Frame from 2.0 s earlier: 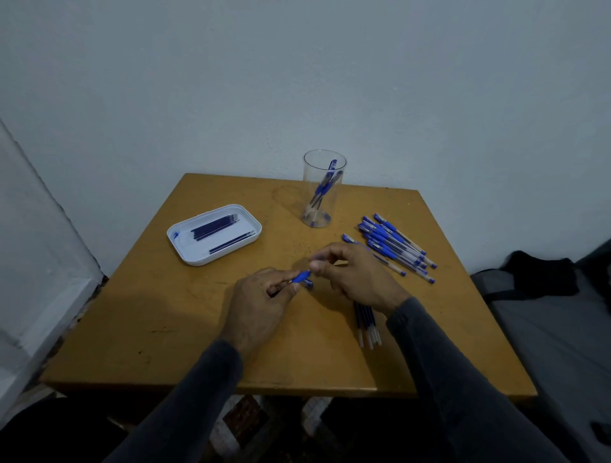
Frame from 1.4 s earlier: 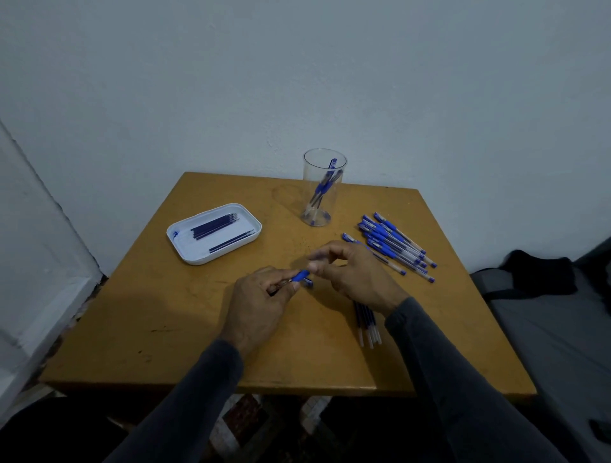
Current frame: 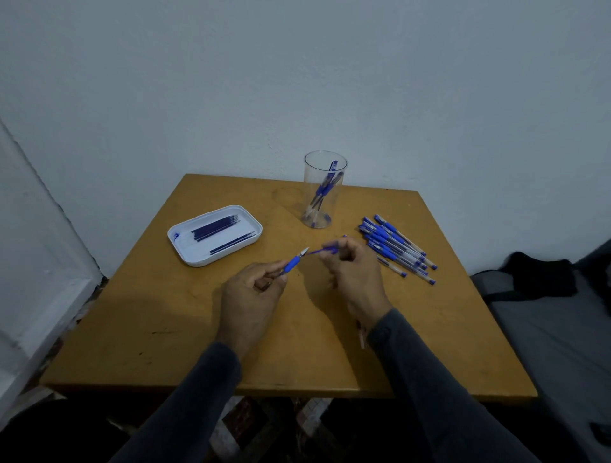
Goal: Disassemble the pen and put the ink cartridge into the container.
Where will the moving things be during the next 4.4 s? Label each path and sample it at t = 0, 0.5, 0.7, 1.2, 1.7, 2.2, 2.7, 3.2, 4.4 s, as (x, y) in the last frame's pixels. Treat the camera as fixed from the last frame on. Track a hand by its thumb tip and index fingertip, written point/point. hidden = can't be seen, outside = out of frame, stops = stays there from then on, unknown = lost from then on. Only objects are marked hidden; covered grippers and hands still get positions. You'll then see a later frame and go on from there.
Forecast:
clear pen with blue grip: (285, 269) (296, 278) (297, 278) (297, 275) (360, 150) (326, 184) (327, 190) hidden hidden
blue pen cap: (326, 249) (320, 261) (318, 263) (315, 260) (385, 136) hidden hidden hidden hidden
clear pen with blue grip: (384, 262) (384, 262) (384, 262) (384, 262) (384, 262) (384, 262) (384, 262) (364, 248) (294, 285)
blue pen cap: (349, 240) (349, 240) (349, 240) (349, 240) (349, 240) (349, 240) (349, 240) (353, 240) (312, 271)
left hand: (285, 277)/(286, 257) (292, 285)/(297, 265) (294, 285)/(295, 268) (294, 281)/(295, 266) (315, 259)/(312, 235) (325, 253)/(321, 238) (325, 253)/(321, 239) (322, 272)/(323, 260) (290, 286)/(293, 284)
right hand: (323, 252)/(323, 247) (320, 258)/(316, 250) (319, 263)/(313, 251) (306, 265)/(307, 251) (376, 141)/(387, 124) (330, 155)/(330, 154) (355, 159)/(351, 154) (368, 253)/(366, 247) (304, 273)/(304, 270)

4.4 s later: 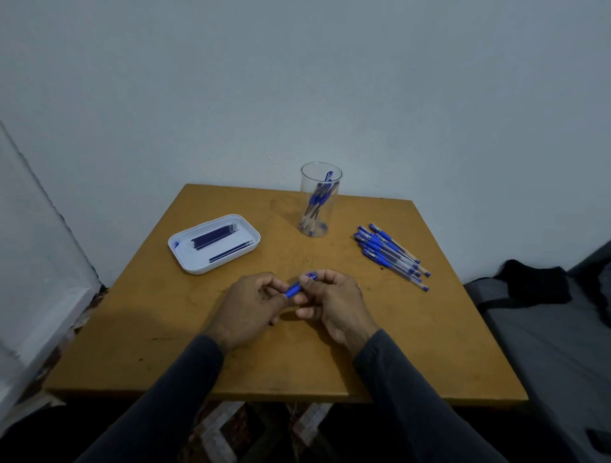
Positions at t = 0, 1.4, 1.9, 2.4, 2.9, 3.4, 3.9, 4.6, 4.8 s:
clear pen with blue grip: (290, 292) (290, 296) (288, 297) (277, 289) (280, 294) (280, 294) (279, 294) (274, 281) (273, 278)
blue pen cap: (308, 278) (310, 286) (318, 278) (304, 275) hidden hidden hidden (292, 288) (292, 288)
small metal pen tip: hidden hidden (304, 288) (296, 277) (299, 287) (296, 286) (299, 286) (313, 270) hidden
left hand: (287, 293)/(289, 291) (287, 297)/(296, 299) (287, 297)/(299, 291) (281, 293)/(285, 275) (284, 299)/(288, 279) (283, 298)/(286, 285) (283, 298)/(286, 283) (277, 284)/(276, 273) (277, 280)/(275, 269)
right hand: (301, 280)/(300, 277) (308, 283)/(302, 283) (320, 272)/(314, 276) (302, 274)/(303, 274) (301, 268)/(303, 293) (293, 280)/(297, 280) (301, 283)/(299, 282) (315, 267)/(311, 263) (310, 274)/(303, 269)

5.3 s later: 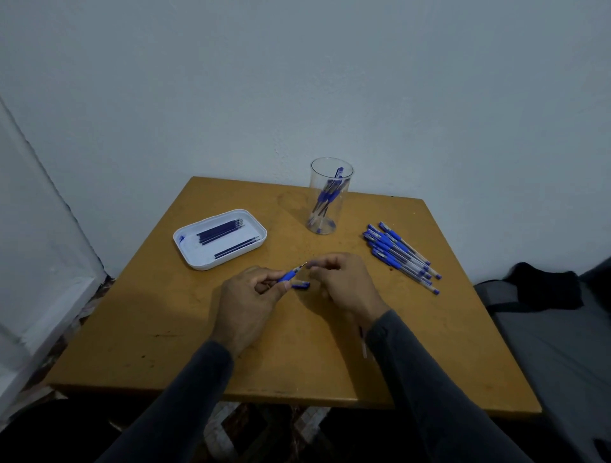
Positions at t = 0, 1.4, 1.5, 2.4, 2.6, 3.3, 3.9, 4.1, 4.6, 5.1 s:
clear pen with blue grip: (284, 279) (316, 294) (316, 293) (185, 255) (164, 259) (170, 262) (260, 274) (290, 281) (296, 287) (296, 289)
blue ink cartridge: (303, 266) (376, 319) (376, 318) hidden hidden hidden hidden hidden hidden hidden
blue ink cartridge: (235, 246) (235, 246) (235, 246) (235, 246) (235, 246) (273, 244) (313, 242) (332, 248) (342, 253) (341, 258)
left hand: (287, 281)/(286, 270) (320, 296)/(319, 281) (320, 296)/(319, 281) (189, 255)/(187, 246) (166, 258)/(165, 251) (170, 260)/(169, 251) (264, 275)/(264, 264) (293, 283)/(295, 272) (299, 291)/(302, 279) (298, 293)/(302, 279)
right hand: (313, 266)/(306, 264) (377, 288)/(373, 296) (377, 287)/(374, 296) (245, 237)/(237, 234) (229, 245)/(223, 244) (223, 240)/(219, 236) (297, 250)/(295, 245) (330, 253)/(324, 255) (340, 254)/(338, 259) (339, 256)/(336, 263)

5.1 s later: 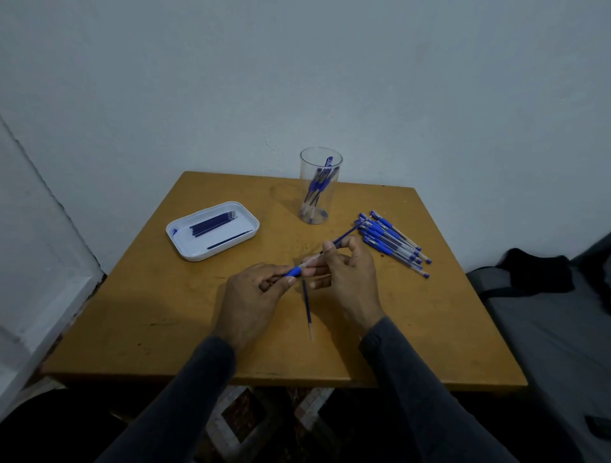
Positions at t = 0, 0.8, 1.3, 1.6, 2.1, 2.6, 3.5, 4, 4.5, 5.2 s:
clear pen with blue grip: (287, 275) (282, 270) (284, 271) (284, 272) (286, 275) (287, 276) (286, 276) (264, 259) (276, 268) (287, 274)
blue pen cap: (295, 275) (295, 275) (295, 275) (295, 275) hidden hidden hidden (287, 274) (317, 250) (309, 260)
small metal pen tip: hidden hidden (306, 256) (312, 254) (304, 264) (304, 267) (302, 270) (279, 245) (296, 254) hidden
blue ink cartridge: (331, 244) (299, 256) (299, 261) (303, 260) hidden hidden hidden hidden hidden hidden
left hand: (290, 279)/(293, 266) (285, 272)/(286, 258) (285, 274)/(286, 261) (286, 274)/(288, 261) (289, 277)/(291, 265) (290, 279)/(293, 265) (287, 279)/(290, 266) (264, 262)/(261, 247) (275, 270)/(277, 252) (287, 278)/(293, 263)
right hand: (329, 242)/(326, 248) (320, 251)/(310, 246) (311, 247)/(305, 248) (316, 254)/(311, 251) (309, 258)/(307, 265) (304, 257)/(305, 266) (302, 262)/(302, 267) (287, 270)/(290, 262) (312, 249)/(311, 242) (307, 260)/(312, 254)

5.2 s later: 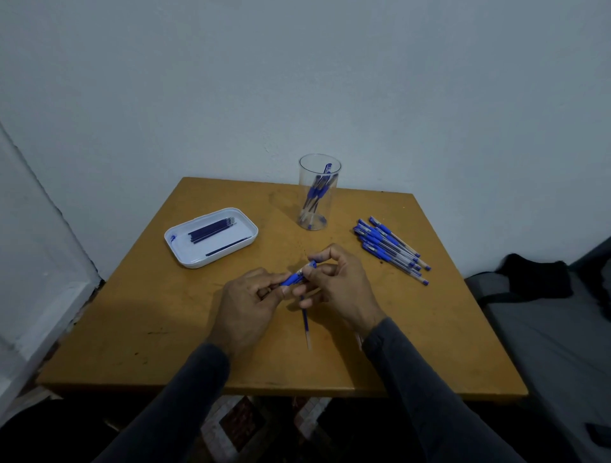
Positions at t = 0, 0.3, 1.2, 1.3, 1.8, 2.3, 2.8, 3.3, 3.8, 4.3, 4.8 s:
clear pen with blue grip: (286, 282) (287, 283) (333, 141) (326, 158) (321, 185) hidden hidden hidden hidden hidden hidden
blue pen cap: (308, 267) (306, 269) (351, 127) (338, 142) hidden hidden hidden hidden hidden hidden hidden
clear pen with blue grip: (395, 264) (395, 264) (395, 264) (395, 264) (395, 264) (395, 264) (392, 254) (392, 247) (317, 267) (279, 282) (278, 286)
blue pen cap: hidden hidden hidden hidden hidden (369, 246) (368, 251) (369, 243) (323, 237) (294, 269) (295, 273)
left hand: (286, 286)/(292, 270) (283, 287)/(289, 273) (303, 244)/(303, 229) (304, 246)/(304, 232) (305, 246)/(306, 236) (321, 253)/(324, 247) (340, 247)/(342, 243) (329, 248)/(331, 241) (304, 251)/(316, 245) (278, 285)/(282, 276) (277, 286)/(280, 292)
right hand: (306, 267)/(311, 262) (303, 270)/(308, 264) (345, 131)/(352, 120) (332, 144)/(334, 135) (333, 153)/(332, 152) (385, 253)/(383, 253) (385, 255)/(385, 249) (381, 255)/(381, 243) (314, 242)/(323, 234) (286, 270)/(285, 274) (290, 273)/(286, 276)

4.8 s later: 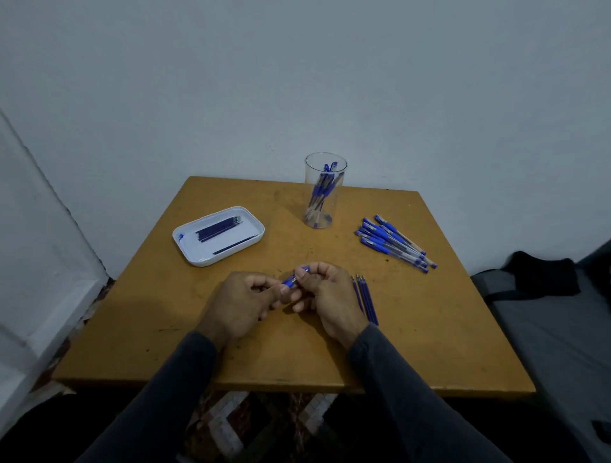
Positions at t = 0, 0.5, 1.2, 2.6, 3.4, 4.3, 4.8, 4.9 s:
small metal pen tip: hidden (296, 276) (295, 274) (306, 281) (312, 279) (305, 286) (301, 290) (301, 290)
blue ink cartridge: hidden hidden hidden hidden (295, 270) (294, 271) (337, 258) (341, 276)
left hand: (284, 284)/(287, 290) (281, 285)/(286, 285) (279, 291)/(283, 271) (283, 297)/(287, 284) (277, 288)/(280, 276) stops
right hand: (297, 271)/(293, 274) (305, 264)/(300, 265) (305, 270)/(309, 269) (308, 287)/(300, 277) (313, 271)/(312, 273) (296, 268)/(290, 274) (368, 236)/(358, 239) (359, 239)/(352, 249)

